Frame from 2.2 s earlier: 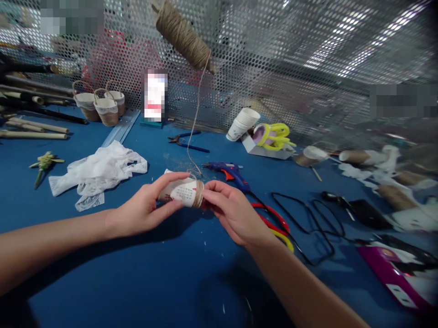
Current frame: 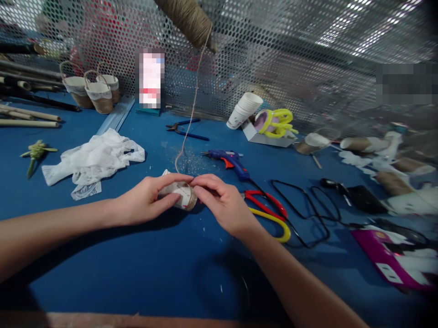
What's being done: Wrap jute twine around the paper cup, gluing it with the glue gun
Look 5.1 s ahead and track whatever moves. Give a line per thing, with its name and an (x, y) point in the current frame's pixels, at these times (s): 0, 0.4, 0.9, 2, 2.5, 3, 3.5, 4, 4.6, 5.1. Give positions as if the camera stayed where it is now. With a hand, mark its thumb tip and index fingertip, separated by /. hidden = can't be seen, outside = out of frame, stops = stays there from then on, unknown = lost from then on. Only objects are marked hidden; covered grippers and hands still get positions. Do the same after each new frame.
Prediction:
white paper cup partly wrapped in twine: (179, 194) (179, 193) (177, 191) (177, 186) stops
blue hot glue gun: (229, 159) (229, 159) (232, 151) (247, 188) (241, 189) (242, 191) (242, 193) (242, 194) (241, 195) (240, 200)
left hand: (178, 194)/(192, 181) (179, 193)/(184, 183) (177, 182)/(184, 181) stops
right hand: (195, 188)/(189, 189) (242, 155)/(234, 158) (235, 165)/(238, 158) (228, 202)/(244, 213) (228, 200)/(237, 210) (228, 204)/(246, 220) (229, 207)/(245, 223) unknown

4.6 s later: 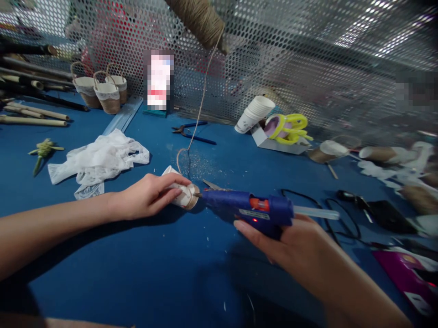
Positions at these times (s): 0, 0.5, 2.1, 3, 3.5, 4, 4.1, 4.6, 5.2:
right hand: (236, 222)/(270, 255) (236, 226)/(249, 243) (235, 223)/(236, 225) unknown

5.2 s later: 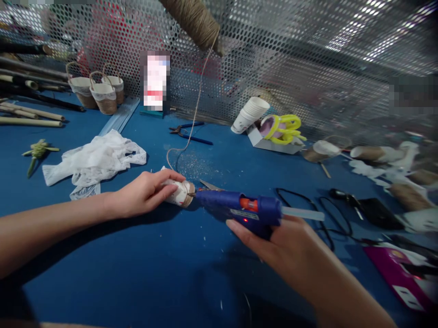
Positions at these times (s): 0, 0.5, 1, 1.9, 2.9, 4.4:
white paper cup partly wrapped in twine: (177, 190) (178, 191) (178, 192) (186, 202) (182, 211) (188, 218)
blue hot glue gun: (244, 209) hidden hidden (239, 171) stops
strand of jute twine: (196, 113) (196, 113) (196, 113) (197, 115) (198, 133) (204, 122)
left hand: (174, 188)/(183, 181) (174, 191)/(184, 184) (174, 192)/(185, 186) (178, 214)/(198, 207) (181, 200)/(193, 189) (175, 210)/(197, 200)

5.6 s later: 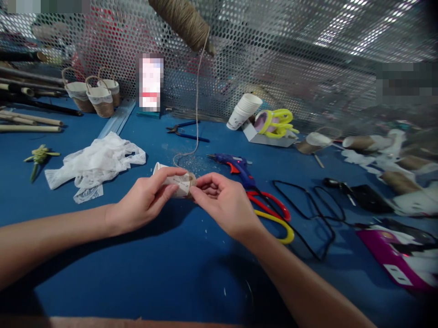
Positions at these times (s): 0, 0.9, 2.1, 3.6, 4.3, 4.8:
white paper cup partly wrapped in twine: (175, 182) (177, 184) (177, 183) (176, 183) (182, 201) (181, 204)
left hand: (174, 187)/(184, 173) (175, 179)/(182, 171) (175, 195)/(189, 178) (180, 184)/(187, 167) (190, 211)/(191, 186) (191, 213)/(190, 187)
right hand: (191, 189)/(194, 188) (190, 188)/(192, 188) (193, 188)/(198, 189) (194, 190)/(200, 196) (190, 185)/(188, 184) (190, 185)/(196, 190)

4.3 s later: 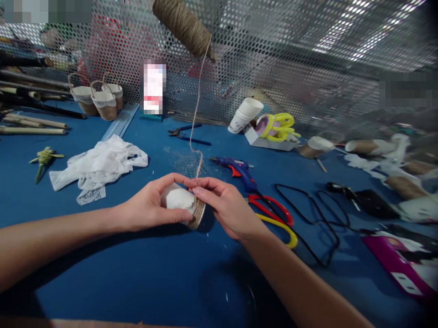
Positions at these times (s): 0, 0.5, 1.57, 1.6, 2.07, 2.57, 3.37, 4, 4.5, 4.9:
white paper cup partly wrapped in twine: (183, 204) (182, 207) (180, 202) (179, 201) (175, 191) (177, 193) stops
blue hot glue gun: (237, 169) (237, 169) (237, 167) (236, 167) (247, 166) (246, 204) (243, 208) (242, 204) (239, 196) (240, 197)
left hand: (192, 214)/(193, 189) (193, 216)/(192, 190) (185, 194)/(186, 193) (184, 193)/(185, 192) (178, 183)/(181, 182) (177, 185)/(182, 183) (177, 187)/(183, 183) (178, 191)/(185, 186) (179, 196)/(187, 189) (179, 196)/(187, 190)
right hand: (192, 188)/(190, 187) (192, 188)/(198, 193) (238, 176)/(242, 174) (238, 176)/(242, 174) (235, 181)/(237, 178) (231, 216)/(251, 240) (229, 215)/(229, 219) (228, 214)/(234, 224) (227, 207)/(249, 229) (226, 209)/(254, 233)

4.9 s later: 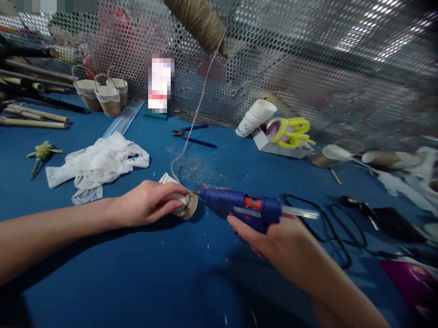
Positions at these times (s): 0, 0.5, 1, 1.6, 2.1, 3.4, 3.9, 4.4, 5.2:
blue hot glue gun: (246, 209) (250, 214) (251, 217) (253, 220) (250, 218) (252, 220) (254, 224) (252, 230) (253, 220)

